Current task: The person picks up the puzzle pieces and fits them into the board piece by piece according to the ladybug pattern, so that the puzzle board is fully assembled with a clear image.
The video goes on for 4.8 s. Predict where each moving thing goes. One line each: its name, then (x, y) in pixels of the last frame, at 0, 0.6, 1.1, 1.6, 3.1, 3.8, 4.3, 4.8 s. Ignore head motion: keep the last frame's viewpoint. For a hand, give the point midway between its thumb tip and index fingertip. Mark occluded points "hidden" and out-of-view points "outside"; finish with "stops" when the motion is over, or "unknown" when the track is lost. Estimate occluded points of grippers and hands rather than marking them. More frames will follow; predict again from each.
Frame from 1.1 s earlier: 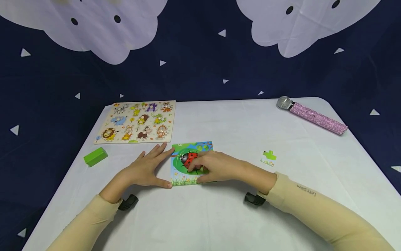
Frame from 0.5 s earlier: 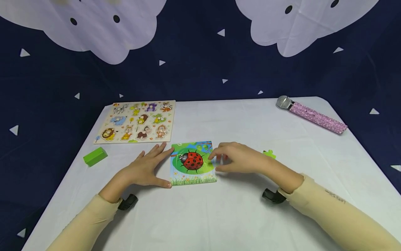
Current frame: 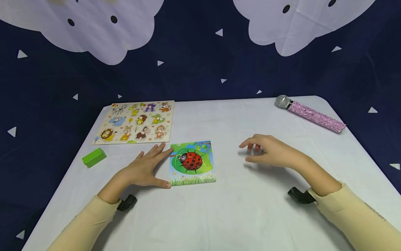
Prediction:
green and white jigsaw piece: (267, 156) (267, 156) (267, 156) (267, 156) (231, 160) (215, 166) (215, 170) (215, 171)
ladybug puzzle board: (192, 163) (192, 163) (192, 163) (192, 163) (192, 163) hidden hidden (200, 162)
right hand: (244, 154) (267, 152) (268, 156) (267, 158) (235, 160) (220, 168) (218, 172) (219, 173)

